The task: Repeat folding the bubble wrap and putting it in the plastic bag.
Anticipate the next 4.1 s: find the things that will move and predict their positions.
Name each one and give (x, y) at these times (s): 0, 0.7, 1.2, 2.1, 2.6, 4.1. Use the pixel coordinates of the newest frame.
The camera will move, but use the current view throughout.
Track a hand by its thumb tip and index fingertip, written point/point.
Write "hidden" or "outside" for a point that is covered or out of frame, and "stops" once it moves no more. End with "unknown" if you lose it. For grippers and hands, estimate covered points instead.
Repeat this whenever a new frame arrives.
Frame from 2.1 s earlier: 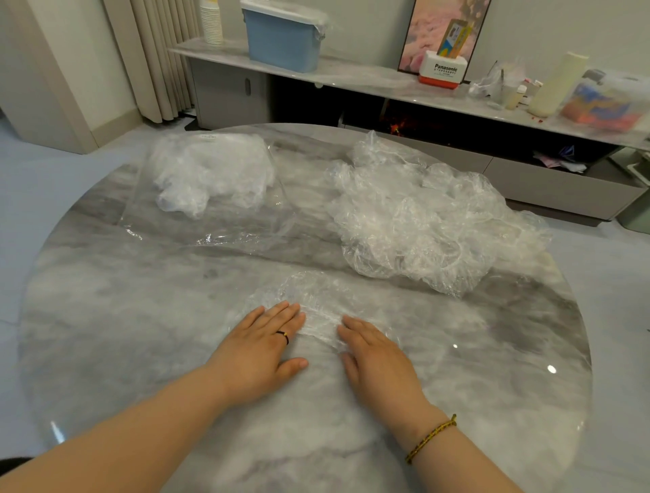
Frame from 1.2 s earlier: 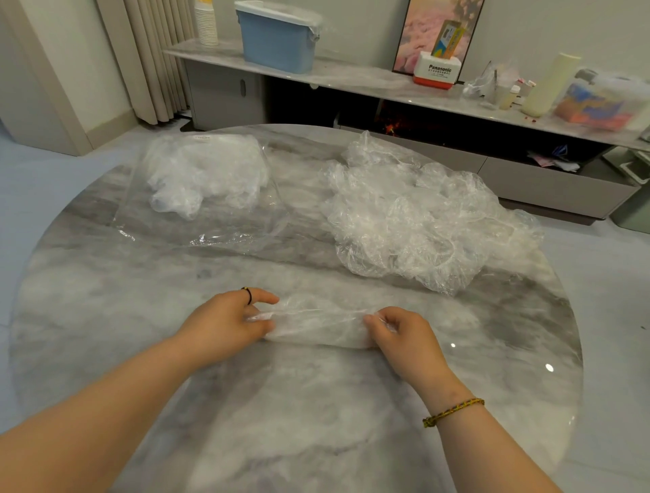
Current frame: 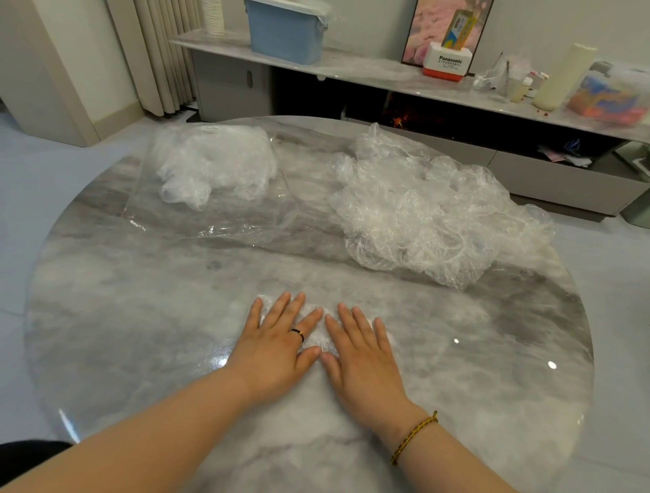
clear elastic-rimmed plastic wrap: (317, 333) (343, 348) (340, 349) (356, 272) (321, 333) (330, 342)
left hand: (328, 359)/(316, 289) (324, 352)/(319, 290) (336, 351)/(332, 324) (339, 306)/(341, 295) (330, 362)/(305, 363) (331, 367)/(329, 299)
right hand: (321, 336)/(326, 353) (381, 323)/(392, 306) (381, 301)/(373, 290) (354, 311)/(350, 306) (322, 358)/(345, 373) (349, 344)/(337, 291)

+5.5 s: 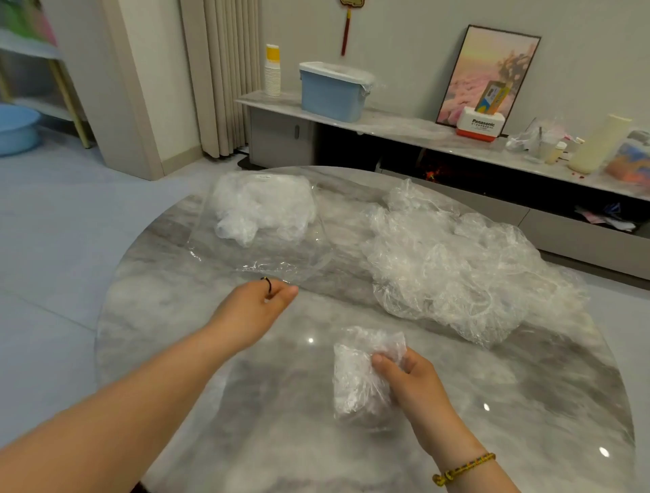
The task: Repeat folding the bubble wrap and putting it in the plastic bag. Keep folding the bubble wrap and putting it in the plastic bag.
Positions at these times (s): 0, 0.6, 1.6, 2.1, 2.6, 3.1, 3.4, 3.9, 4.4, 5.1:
clear plastic bag: (262, 223) (262, 223) (268, 242) (257, 235) (240, 239) (239, 232) (245, 234) (243, 235) (257, 234) (261, 238)
clear elastic-rimmed plastic wrap: (366, 372) (287, 292) (252, 291) (247, 259) (247, 219) hidden hidden hidden hidden hidden
left hand: (294, 283)/(297, 291) (196, 262)/(192, 252) (201, 274)/(206, 249) (199, 251)/(211, 217) (211, 267)/(209, 210) (206, 264)/(209, 210) (203, 265)/(219, 213) (203, 272)/(221, 225) (214, 276)/(222, 231) (294, 347)/(307, 294)
right hand: (370, 357)/(362, 354) (286, 280)/(278, 275) (258, 272)/(245, 269) (246, 251)/(240, 238) (255, 209)/(248, 212) (267, 209)/(270, 201) (234, 235)/(232, 224) (254, 221)/(259, 197) (260, 243)/(248, 222) (434, 321)/(451, 295)

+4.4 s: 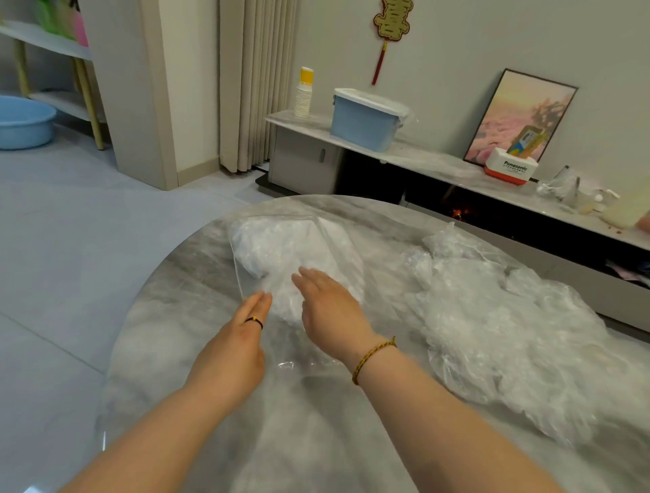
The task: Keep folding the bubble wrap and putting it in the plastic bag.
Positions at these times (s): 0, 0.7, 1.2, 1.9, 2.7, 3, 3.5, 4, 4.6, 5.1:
clear elastic-rimmed plastic wrap: hidden hidden (542, 423) outside outside outside (404, 449) (407, 462) (411, 476) (393, 475)
left hand: (253, 334)/(266, 277) (366, 455)/(360, 362) (378, 435)/(386, 384) (340, 473)/(347, 433) (344, 413)/(336, 364) outside/(406, 469) outside/(408, 467) (368, 478)/outside outside outside/(378, 469)
right hand: (308, 295)/(293, 266) (507, 406)/(524, 372) (516, 448)/(516, 457) (485, 489)/(498, 451) (498, 480)/(501, 446) outside outside outside outside outside

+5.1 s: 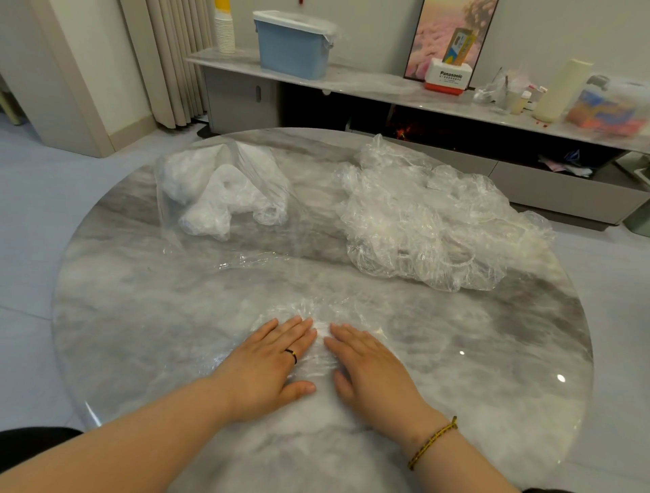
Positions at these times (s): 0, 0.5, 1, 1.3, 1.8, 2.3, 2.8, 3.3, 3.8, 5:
clear elastic-rimmed plastic wrap: (321, 335) (331, 330) (315, 347) (323, 345) (322, 344) (322, 340) (340, 353) (322, 371) (317, 362) (328, 340)
left hand: (326, 369)/(304, 331) (288, 356)/(319, 330) (282, 308)/(280, 294) (315, 339)/(323, 317) (335, 366)/(333, 313) (330, 367)/(329, 309) (326, 338)/(326, 306) (321, 354)/(312, 353) (325, 340)/(311, 330) (315, 355)/(328, 357)
right hand: (332, 377)/(319, 369) (378, 333)/(361, 326) (372, 328)/(364, 331) (369, 326)/(363, 327) (333, 358)/(329, 357) (340, 359)/(333, 306) (380, 343)/(383, 321) (383, 309)/(385, 299) (338, 344)/(354, 347) (341, 351)/(346, 368)

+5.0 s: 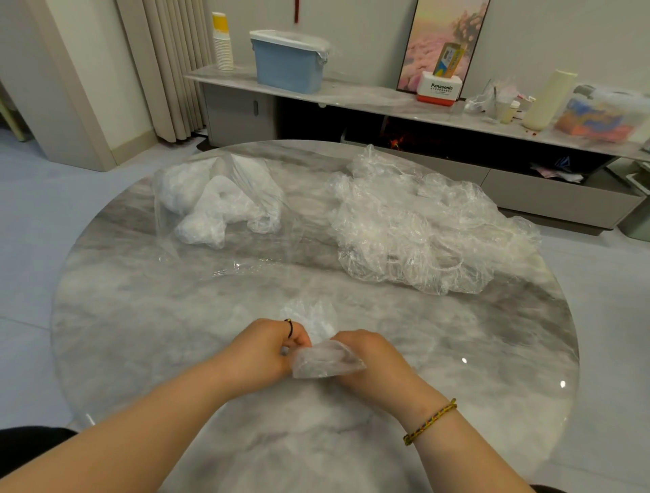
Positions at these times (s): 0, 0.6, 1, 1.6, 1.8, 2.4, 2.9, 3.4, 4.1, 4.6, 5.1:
clear plastic bag: (221, 210) (221, 210) (221, 210) (221, 210) (221, 210) (221, 210) (221, 210) (221, 210) (215, 210) (208, 214) (211, 216)
clear elastic-rimmed plastic wrap: (319, 344) (317, 337) (318, 351) (315, 352) (315, 351) (316, 332) (317, 324) (337, 325) (317, 312) (217, 238) (186, 201)
left hand: (304, 357)/(315, 358) (304, 312)/(290, 302) (332, 374)/(319, 329) (318, 379)/(322, 302) (321, 379)/(322, 303) (324, 390)/(318, 360) (312, 313)/(308, 325) (300, 306)/(295, 315) (174, 251)/(167, 227) (153, 248)/(159, 195) (166, 248)/(176, 192)
right hand: (330, 353)/(334, 370) (329, 340)/(351, 361) (325, 340)/(337, 320) (335, 355)/(324, 309) (330, 348)/(323, 305) (334, 349)/(331, 351) (318, 326)/(313, 320) (330, 321)/(325, 313) (310, 312)/(299, 307) (218, 242)/(205, 234) (177, 206)/(177, 207)

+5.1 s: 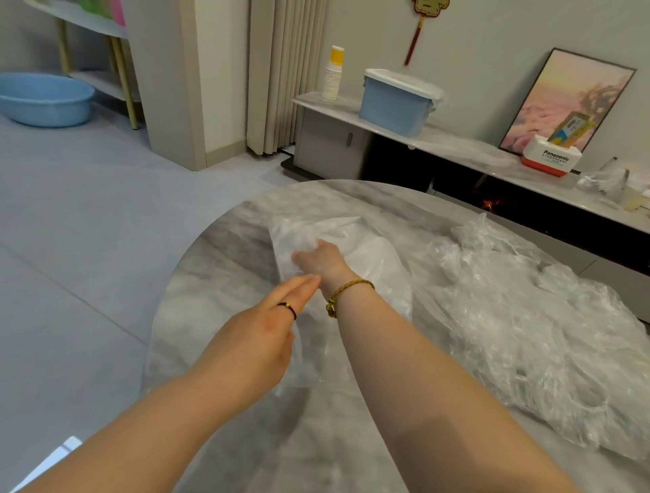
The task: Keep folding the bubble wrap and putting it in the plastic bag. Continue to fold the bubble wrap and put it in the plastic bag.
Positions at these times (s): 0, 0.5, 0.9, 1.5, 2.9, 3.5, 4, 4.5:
clear elastic-rimmed plastic wrap: (303, 252) (297, 234) hidden hidden hidden hidden hidden hidden
clear elastic-rimmed plastic wrap: hidden hidden hidden hidden (443, 483) (434, 465) (427, 488) (423, 488)
clear elastic-rimmed plastic wrap: hidden hidden hidden hidden outside (479, 469) (523, 462) (557, 482)
left hand: (291, 321)/(319, 260) (269, 302)/(289, 248) (268, 302)/(275, 247) (324, 338)/(325, 311) outside outside outside outside
right hand: (294, 257)/(291, 256) (286, 235)/(295, 239) (307, 259)/(324, 237) (457, 367)/(445, 352) outside outside/(509, 462) (592, 481)/(590, 441) outside/(424, 466)

